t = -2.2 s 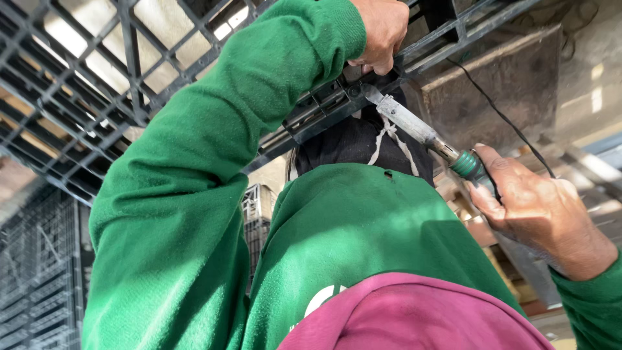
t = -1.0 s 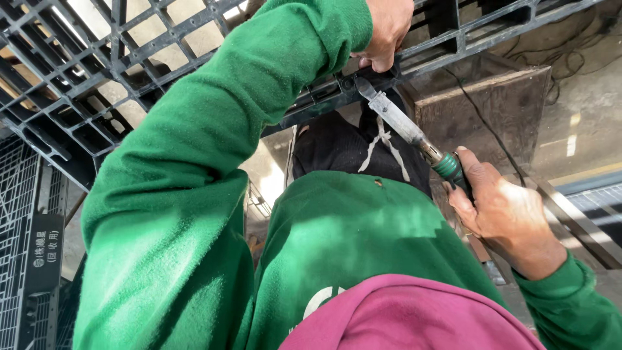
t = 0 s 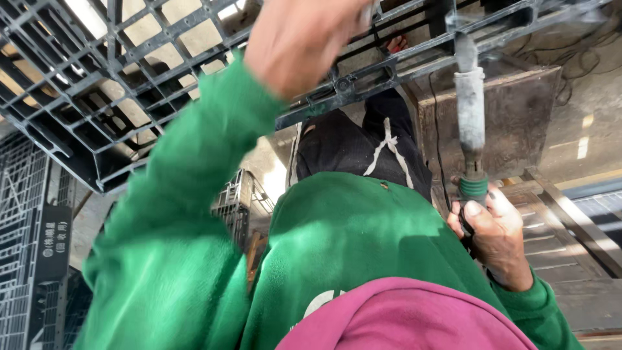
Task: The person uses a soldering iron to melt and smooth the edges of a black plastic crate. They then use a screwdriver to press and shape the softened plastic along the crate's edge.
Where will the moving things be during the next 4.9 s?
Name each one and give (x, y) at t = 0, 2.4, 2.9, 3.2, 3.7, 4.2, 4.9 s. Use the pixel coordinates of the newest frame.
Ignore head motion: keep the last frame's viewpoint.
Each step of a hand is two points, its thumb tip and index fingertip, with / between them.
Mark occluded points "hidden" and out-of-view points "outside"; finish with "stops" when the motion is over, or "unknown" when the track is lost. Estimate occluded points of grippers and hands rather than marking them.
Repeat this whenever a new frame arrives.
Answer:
green-handled soldering iron: (472, 156) (410, 159) (435, 148) (439, 138) (444, 158) (419, 154) (499, 119)
left hand: (350, 52)/(361, 17) (282, 18)/(262, 0) (332, 94)/(334, 69) (338, 95)/(344, 74) (313, 85)/(316, 74) (310, 84)/(317, 77) (371, 127)/(358, 82)
right hand: (469, 202)/(460, 186) (422, 204)/(429, 167) (472, 210)/(458, 161) (486, 209)/(460, 154) (472, 209)/(466, 168) (444, 202)/(442, 162) (522, 186)/(514, 129)

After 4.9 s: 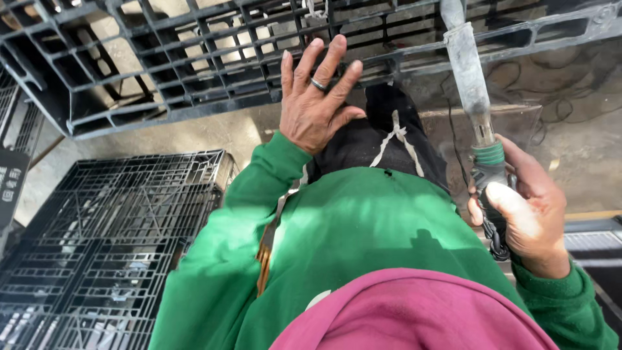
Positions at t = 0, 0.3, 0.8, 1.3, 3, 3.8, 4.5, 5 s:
green-handled soldering iron: (482, 126) (473, 139) (399, 173) (387, 167) (412, 166) (421, 133) (420, 133) (411, 138)
left hand: (364, 115)/(361, 65) (364, 89)/(350, 51) (300, 44)/(279, 23) (281, 51)/(277, 70) (311, 49)/(305, 56) unknown
right hand: (492, 191)/(494, 138) (484, 195)/(481, 149) (406, 213)/(412, 178) (389, 209)/(401, 176) (434, 199)/(428, 173) (444, 160)/(440, 135) (445, 159)/(440, 135) (431, 165)/(431, 142)

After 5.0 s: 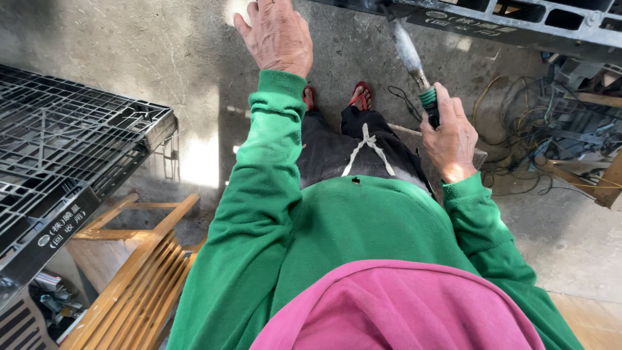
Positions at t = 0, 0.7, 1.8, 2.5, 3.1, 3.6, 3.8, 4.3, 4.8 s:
green-handled soldering iron: (419, 78) (419, 82) (426, 74) (429, 72) (439, 71) (433, 71) stops
left hand: (295, 15)/outside (333, 35)/(311, 15) (441, 94)/(449, 99) (445, 94)/(451, 101) (452, 101)/(460, 98) (449, 93)/(457, 93) (450, 92)/(457, 95) (450, 92)/(454, 102) (449, 93)/(452, 104)
right hand: (426, 116)/(439, 82) (422, 118)/(438, 86) (434, 110)/(443, 73) (439, 110)/(447, 71) (445, 107)/(459, 69) (438, 105)/(451, 66) (440, 106)/(451, 66) stops

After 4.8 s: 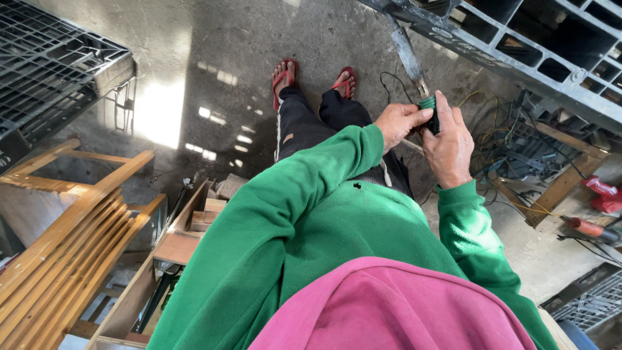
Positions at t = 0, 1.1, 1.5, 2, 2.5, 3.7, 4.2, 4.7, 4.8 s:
green-handled soldering iron: (421, 87) (429, 91) (419, 90) (472, 146) (514, 87) (538, 27) (542, 18) outside outside
left hand: (430, 110)/(431, 121) (436, 125)/(438, 126) (426, 119)/(426, 124) (399, 107)/(397, 88) outside outside outside outside outside
right hand: (425, 124)/(440, 89) (429, 132)/(451, 97) (418, 130)/(438, 94) (463, 184)/(480, 151) (506, 143)/(535, 94) (597, 57)/(585, 11) (611, 45)/(582, 2) outside outside

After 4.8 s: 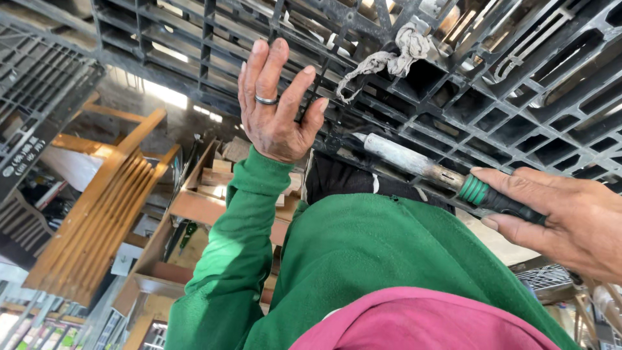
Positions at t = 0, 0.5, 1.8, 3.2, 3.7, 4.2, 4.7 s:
green-handled soldering iron: (447, 178) (457, 178) (460, 172) (460, 175) (454, 182) stops
right hand: (486, 226)/(470, 168) (495, 222)/(481, 164) (508, 218)/(485, 160) (522, 184)/(499, 179) (508, 194)/(482, 189) (501, 197)/(487, 191) (506, 194)/(489, 189)

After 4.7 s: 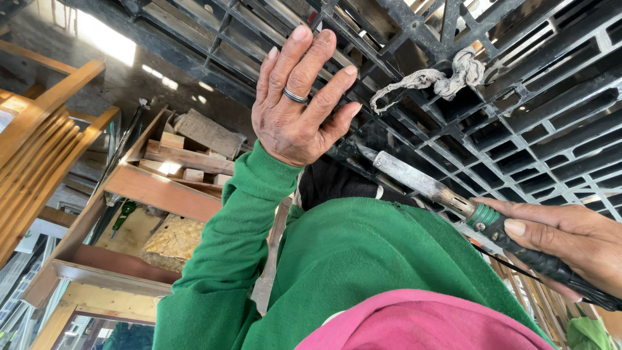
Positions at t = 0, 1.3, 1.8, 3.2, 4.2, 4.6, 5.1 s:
green-handled soldering iron: (456, 202) (458, 195) (448, 206) (402, 253) (366, 240) (460, 287) (524, 281)
black plastic lattice pallet: (432, 68) (432, 68) (432, 68) (432, 68) (432, 68) (492, 22) (557, 20)
left hand: (359, 102)/(354, 70) (356, 103)/(352, 71) (358, 106)/(350, 74) (334, 170)/(362, 147) (245, 94)/(277, 77) (247, 35)/outside (313, 38)/(325, 20)
right hand: (504, 221)/(482, 211) (518, 210)/(482, 200) (479, 236)/(463, 204) (383, 280)/(404, 259) (343, 262)/(368, 248) (425, 282)/(444, 275) (491, 267)/(503, 271)

